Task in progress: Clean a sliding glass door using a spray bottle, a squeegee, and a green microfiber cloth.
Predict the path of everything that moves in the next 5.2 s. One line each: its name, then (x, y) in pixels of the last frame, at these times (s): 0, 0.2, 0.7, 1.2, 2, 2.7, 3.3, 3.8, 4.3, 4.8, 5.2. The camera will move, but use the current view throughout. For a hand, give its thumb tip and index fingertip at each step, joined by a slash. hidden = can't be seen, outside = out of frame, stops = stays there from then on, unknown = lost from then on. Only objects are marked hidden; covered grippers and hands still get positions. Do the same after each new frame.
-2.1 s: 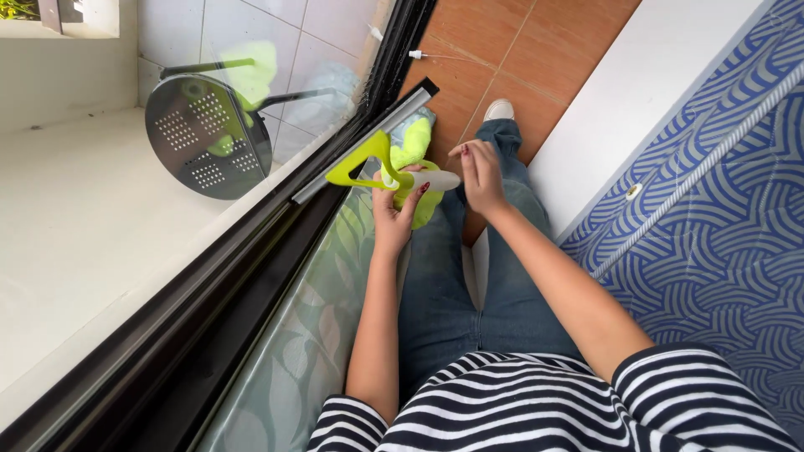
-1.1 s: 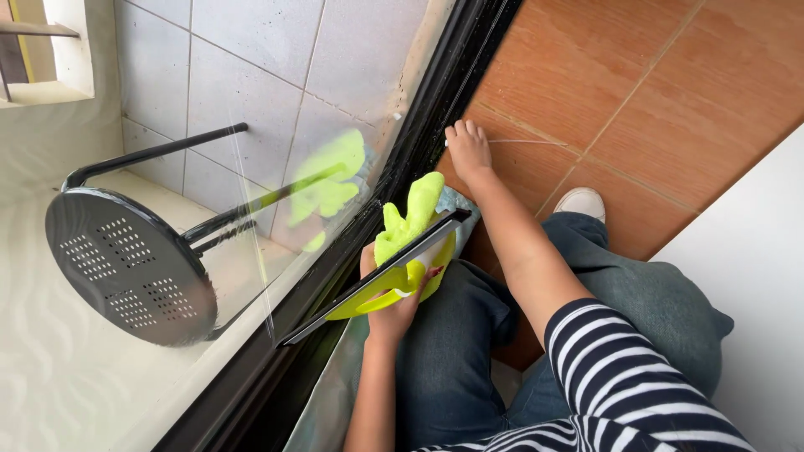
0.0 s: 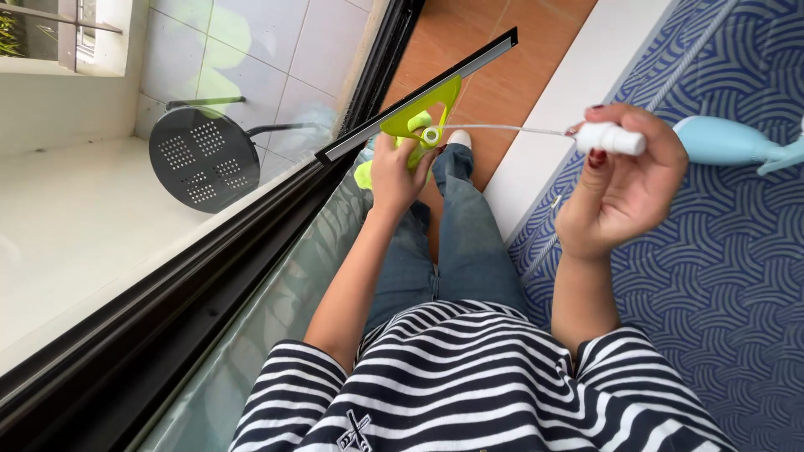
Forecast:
white spray nozzle with tube: (608, 138) (589, 150) (468, 165) (522, 152) (505, 159) (347, 263) (364, 255) (364, 270) (346, 286) (363, 309) (363, 313)
green microfiber cloth: (374, 168) (371, 172) (368, 182) (367, 190) (365, 191) (370, 188) stops
left hand: (437, 150)/(423, 134) (437, 155)/(419, 147) (437, 158)/(419, 144) (431, 161)/(414, 147) (428, 162)/(410, 149) (442, 162)/(425, 146) (439, 162)/(423, 143) (442, 164)/(426, 146) (443, 164)/(426, 147) (444, 169)/(429, 148) (443, 174)/(432, 149)
right hand: (594, 149)/(633, 119) (572, 147)/(608, 116) (476, 131)/(485, 105) (515, 138)/(540, 108) (503, 141)/(522, 120) (432, 153)/(430, 136) (436, 144)/(442, 134) (438, 151)/(439, 140) (441, 161)/(431, 145) (439, 176)/(436, 140) (440, 182)/(439, 140)

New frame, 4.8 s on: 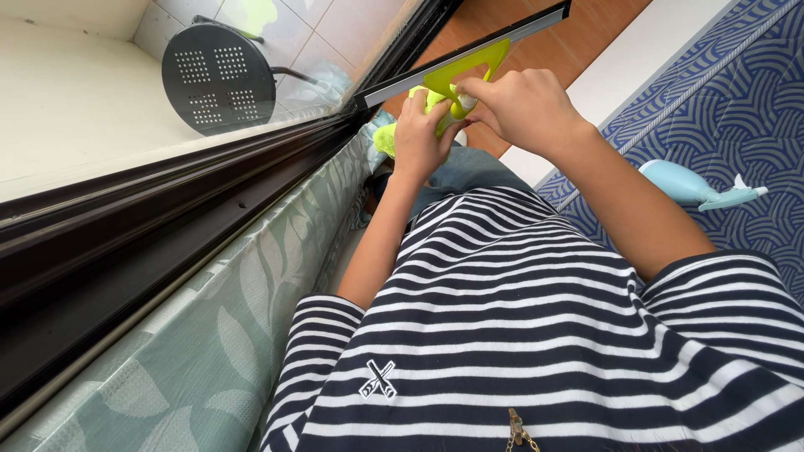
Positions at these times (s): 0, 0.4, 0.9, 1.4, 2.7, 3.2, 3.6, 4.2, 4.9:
green and white spray squeegee: (460, 78) (464, 77) (473, 82) (478, 85) (485, 96) (471, 105) (495, 93) (468, 102) (369, 149)
white spray nozzle with tube: (465, 99) (470, 100) (480, 103) (489, 107) (485, 119) (474, 122) (495, 106) (465, 118) (376, 159)
green microfiber cloth: (388, 137) (389, 134) (392, 133) (400, 134) (403, 152) (413, 161) (426, 146) (423, 143) (394, 105)
left hand: (462, 126)/(451, 103) (460, 131)/(454, 104) (470, 129)/(459, 104) (478, 136)/(470, 112) (477, 151)/(465, 136) (475, 153)/(465, 134) (495, 139)/(482, 120) (479, 151)/(473, 127) (393, 159)/(388, 138)
right hand: (464, 121)/(465, 85) (464, 127)/(468, 87) (473, 117)/(480, 92) (483, 124)/(500, 100) (471, 126)/(489, 129) (470, 141)/(478, 105) (512, 117)/(518, 103) (501, 103)/(468, 105) (425, 96)/(401, 92)

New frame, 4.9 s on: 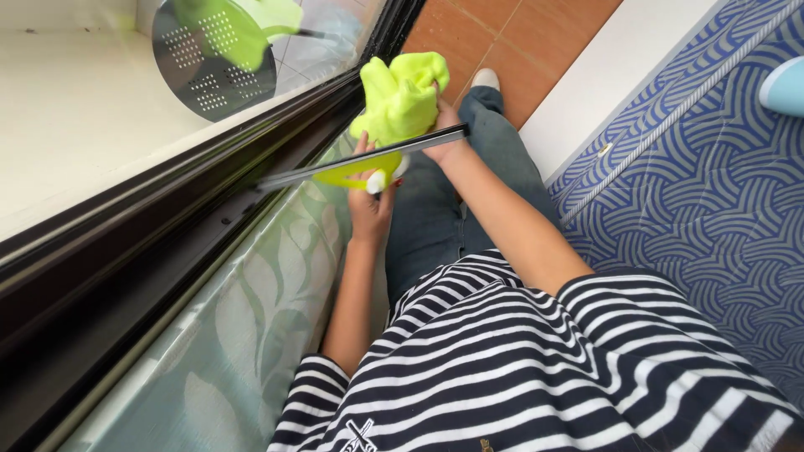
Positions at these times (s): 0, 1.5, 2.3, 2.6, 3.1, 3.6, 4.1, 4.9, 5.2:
green and white spray squeegee: (367, 171) (340, 138) (343, 138) (341, 133) (340, 134) (343, 140) (342, 131) (341, 139) (351, 141)
white spray nozzle with tube: (376, 182) hidden hidden hidden hidden hidden hidden (341, 148) (352, 151)
green microfiber cloth: (400, 98) (366, 13) outside outside outside outside (395, 14) (395, 48) (449, 57)
left hand: (395, 179)/(388, 158) (350, 130)/(337, 125) (353, 129)/(338, 127) (354, 125)/(341, 119) (353, 126)/(341, 118) (358, 131)/(347, 123) (355, 122)/(341, 117) (363, 131)/(355, 115) (378, 141)/(375, 130)
right hand: (435, 85)/(407, 82) outside outside outside outside outside (375, 48)/(372, 14) (406, 36)/(395, 41) (490, 30)/(462, 21)

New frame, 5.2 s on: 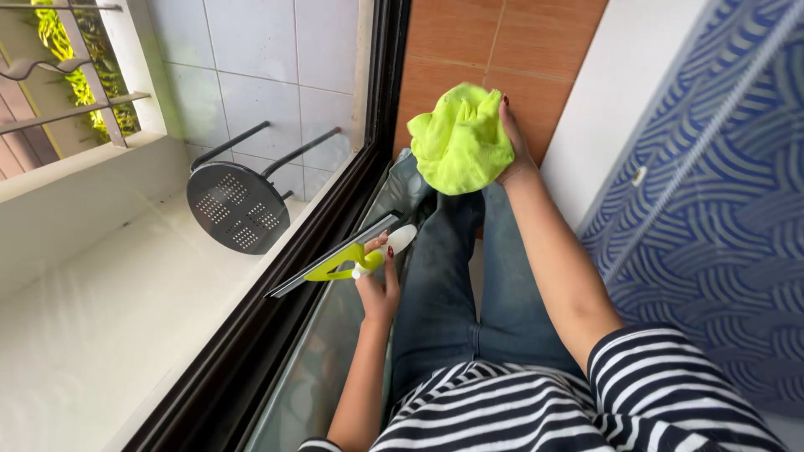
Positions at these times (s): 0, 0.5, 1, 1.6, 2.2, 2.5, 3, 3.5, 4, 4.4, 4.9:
green and white spray squeegee: (354, 260) (356, 305) (357, 315) (348, 331) (314, 363) (283, 401) outside outside outside outside outside
white spray nozzle with tube: (357, 272) (358, 339) (363, 349) (357, 339) (318, 376) (285, 426) (385, 426) (741, 218) (766, 100) outside outside
green microfiber cloth: (461, 138) (514, 215) (581, 216) (527, 305) (471, 205) (320, 379) (465, 413) (778, 295) outside outside (720, 228)
left hand: (388, 253)/(382, 241) (388, 316)/(383, 308) (378, 332)/(368, 321) (373, 319)/(365, 310) (340, 347)/(330, 342) (320, 376)/(292, 362) (450, 363)/(416, 313) (733, 225)/(711, 204) (741, 138)/(714, 110) outside/(799, 100) (630, 219)/(613, 152)
right hand: (507, 100)/(470, 94) (573, 202)/(529, 169) (610, 215)/(592, 188) (543, 322)/(560, 277) (516, 179)/(501, 162) (343, 410)/(325, 337) (482, 411)/(477, 358) outside outside outside outside

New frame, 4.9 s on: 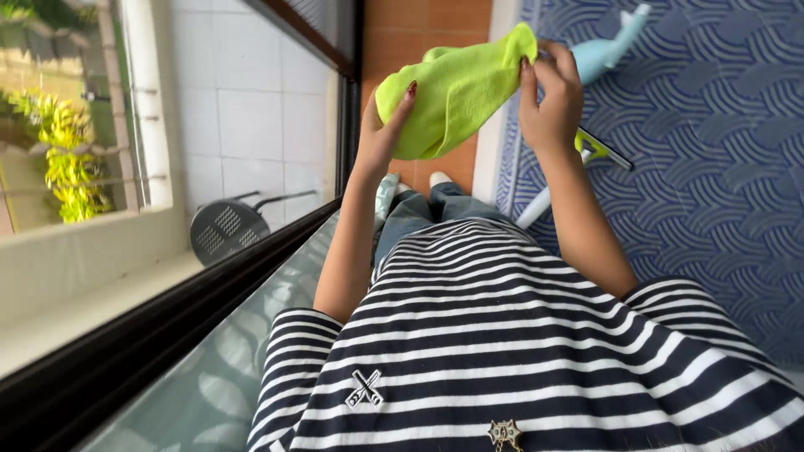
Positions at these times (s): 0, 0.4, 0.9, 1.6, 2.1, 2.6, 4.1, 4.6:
green microfiber cloth: (452, 94) (356, 132) (296, 170) (362, 121) (328, 129) (291, 172) (278, 194) (285, 151)
left hand: (407, 94)/(405, 79) (297, 151)/(289, 157) (239, 163)/(206, 140) (323, 147)/(297, 121) (336, 209)/(286, 179) (239, 179)/(231, 153) (369, 224)/(340, 217) (348, 167)/(313, 166)
right hand: (527, 63)/(527, 58) (385, 67)/(381, 76) (336, 121)/(337, 110) (443, 102)/(465, 81) (336, 86)/(335, 69) (307, 141)/(302, 135) (241, 170)/(271, 176) (235, 123)/(263, 141)

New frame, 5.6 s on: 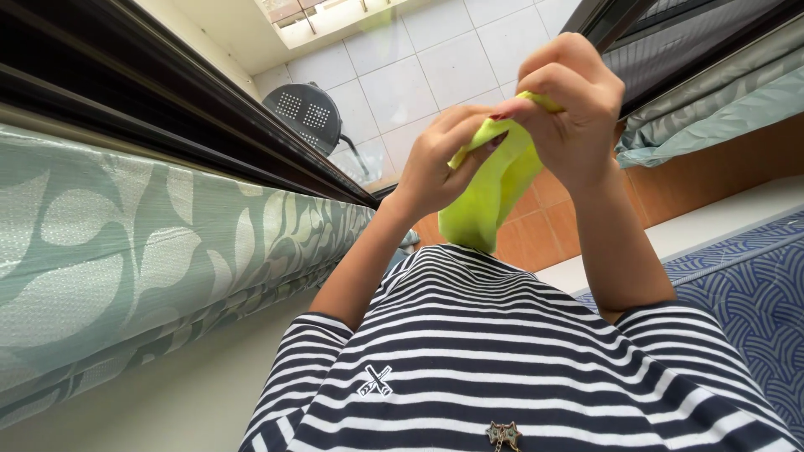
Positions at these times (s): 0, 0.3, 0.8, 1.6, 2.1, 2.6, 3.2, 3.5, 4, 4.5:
green microfiber cloth: (492, 176) (494, 177) (497, 163) (512, 143) (552, 144) (540, 167) (482, 147) (528, 155) (502, 132) (460, 154)
left hand: (497, 146)/(503, 121) (508, 212)/(498, 192) (491, 161)/(504, 163) (388, 152)/(384, 105) (414, 184)/(403, 99) (368, 155)/(367, 135) (305, 149)/(293, 141) (289, 155)/(270, 151) (377, 137)/(368, 138) (430, 150)/(454, 111)
right hand: (493, 108)/(524, 96) (473, 155)/(512, 133) (503, 193)/(493, 178) (637, 122)/(621, 115) (687, 158)/(719, 139) (723, 123)/(738, 109) (654, 107)/(707, 70) (744, 109)/(728, 112) (617, 50)/(624, 63) (459, 162)/(475, 91)

